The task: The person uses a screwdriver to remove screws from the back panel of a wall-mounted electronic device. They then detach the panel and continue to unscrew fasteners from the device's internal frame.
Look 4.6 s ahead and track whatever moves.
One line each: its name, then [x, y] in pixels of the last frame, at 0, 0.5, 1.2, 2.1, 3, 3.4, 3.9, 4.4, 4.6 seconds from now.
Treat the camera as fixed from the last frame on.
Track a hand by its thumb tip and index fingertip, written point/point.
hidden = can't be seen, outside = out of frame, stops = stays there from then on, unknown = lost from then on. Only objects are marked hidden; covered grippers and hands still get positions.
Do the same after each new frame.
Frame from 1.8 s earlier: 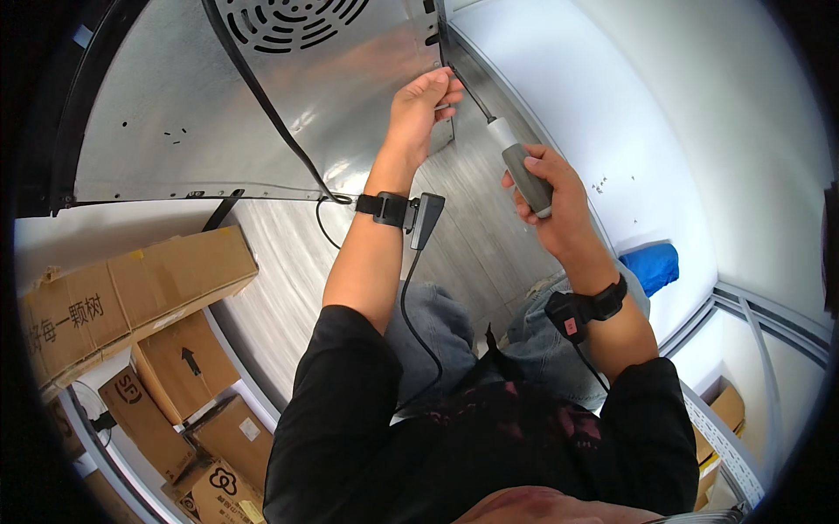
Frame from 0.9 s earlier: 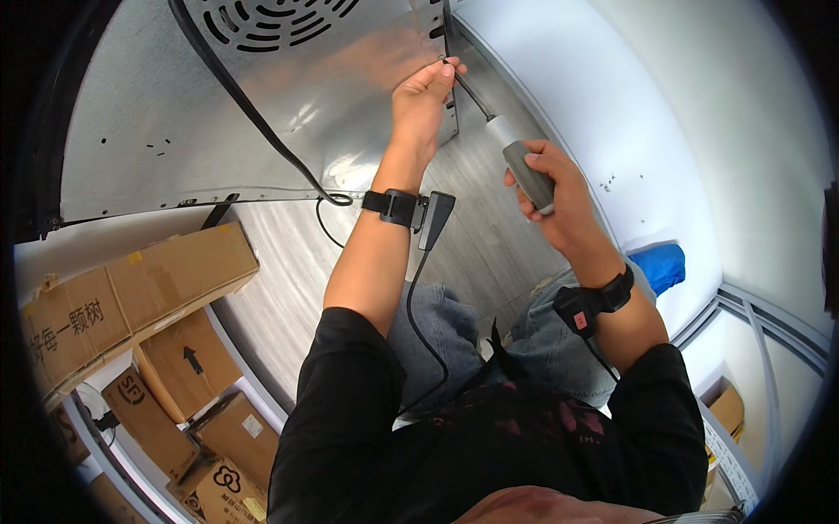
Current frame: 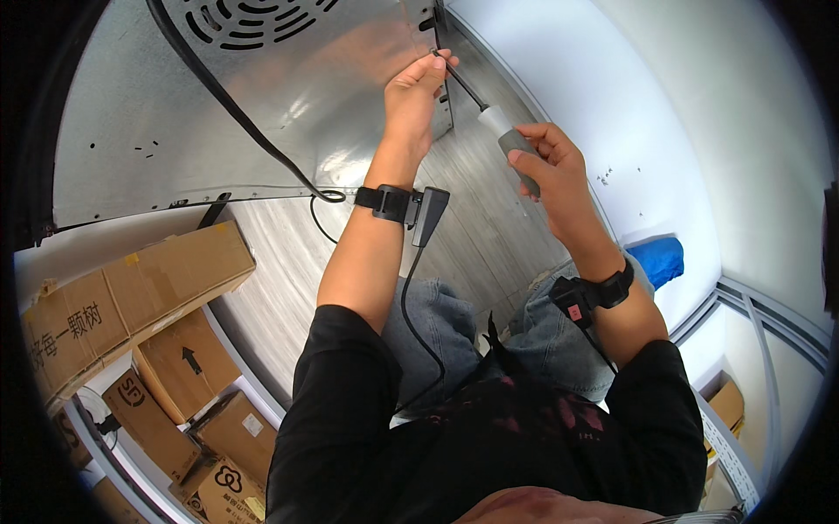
right hand: [515, 153]/[514, 135] [506, 153]/[507, 132] [500, 155]/[500, 147] [497, 169]/[500, 138] [498, 164]/[496, 138] [498, 167]/[498, 136] [500, 165]/[497, 137] [494, 177]/[497, 142] [500, 179]/[505, 142]

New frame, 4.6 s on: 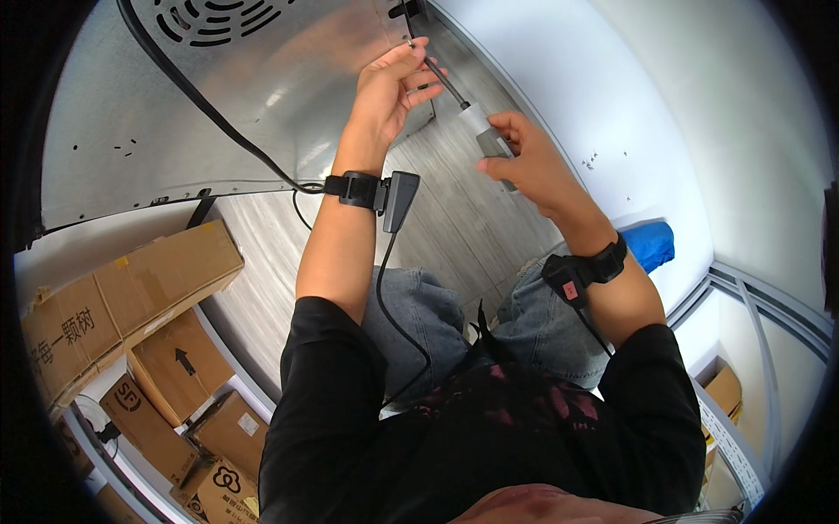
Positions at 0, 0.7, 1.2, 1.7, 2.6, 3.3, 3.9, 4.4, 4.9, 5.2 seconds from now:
gray-handled screwdriver: [477, 123] [614, 144] [612, 207] [620, 151] [475, 135] [467, 136] [464, 133] stops
left hand: [414, 50]/[427, 44] [539, 84]/[541, 83] [569, 159]/[569, 154] [553, 151]/[551, 137] [429, 86]/[448, 85] [425, 85]/[436, 81] [429, 83]/[435, 85] stops
right hand: [480, 164]/[484, 126] [628, 173]/[617, 146] [612, 223]/[613, 207] [623, 171]/[618, 155] [491, 145]/[481, 141] [484, 147]/[474, 151] [465, 158]/[473, 146] [466, 161]/[461, 152] [469, 161]/[463, 152] [463, 171]/[462, 157]

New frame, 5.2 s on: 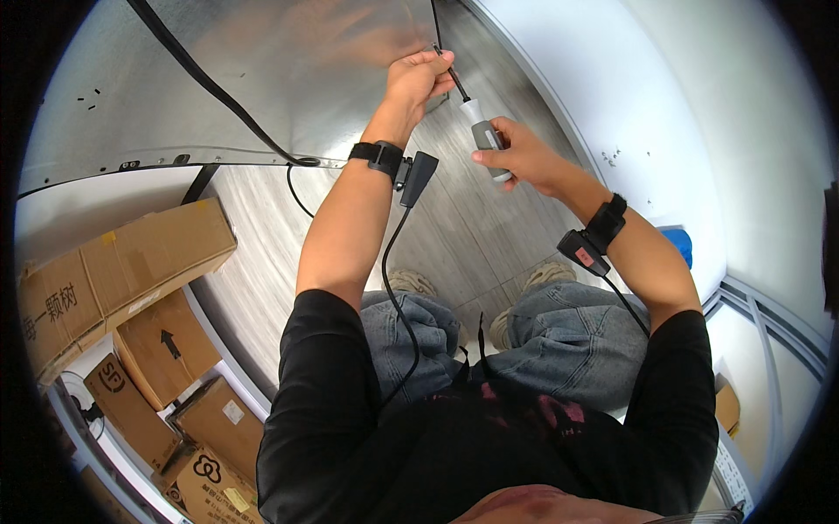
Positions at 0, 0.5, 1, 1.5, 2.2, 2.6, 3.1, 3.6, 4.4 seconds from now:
gray-handled screwdriver: [476, 115] [477, 116] [481, 115] [483, 115] [482, 117] [489, 121] [618, 168] [629, 225] [595, 112]
left hand: [449, 54]/[449, 59] [449, 55]/[452, 57] [452, 57]/[452, 58] [450, 55]/[451, 55] [431, 52]/[448, 50] [433, 53]/[448, 51] [561, 101]/[565, 106] [589, 141]/[590, 138] [519, 102]/[520, 99]
right hand: [478, 154]/[478, 139] [478, 161]/[479, 145] [483, 161]/[485, 141] [487, 156]/[489, 137] [489, 152]/[488, 143] [497, 156]/[495, 141] [630, 196]/[622, 180] [632, 251]/[629, 234] [606, 129]/[601, 131]

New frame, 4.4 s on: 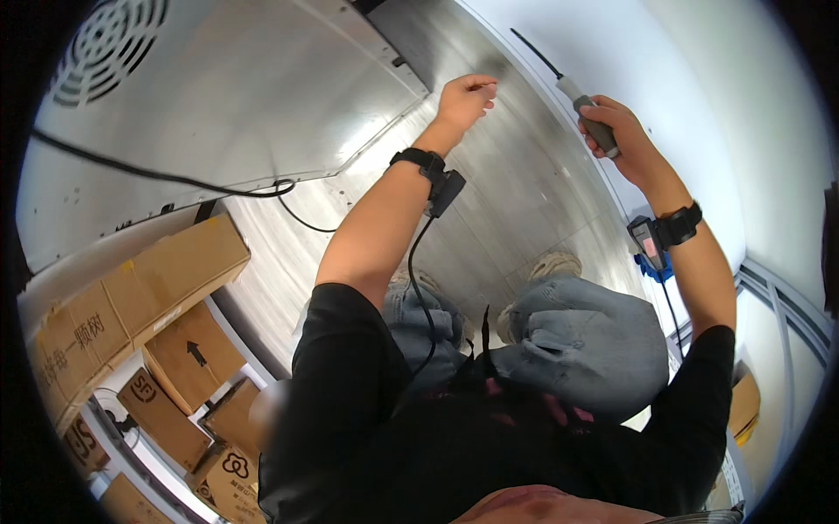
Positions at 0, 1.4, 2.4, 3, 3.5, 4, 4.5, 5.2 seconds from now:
gray-handled screwdriver: [573, 92] [456, 130] stops
left hand: [495, 90]/[497, 86] [421, 85]/[426, 81] stops
right hand: [586, 110]/[583, 113] [472, 140]/[467, 141] [474, 140]/[468, 143] [462, 146]/[472, 129] [462, 147]/[465, 130] [465, 141]/[465, 129] [461, 146]/[463, 133] [456, 151]/[459, 137]

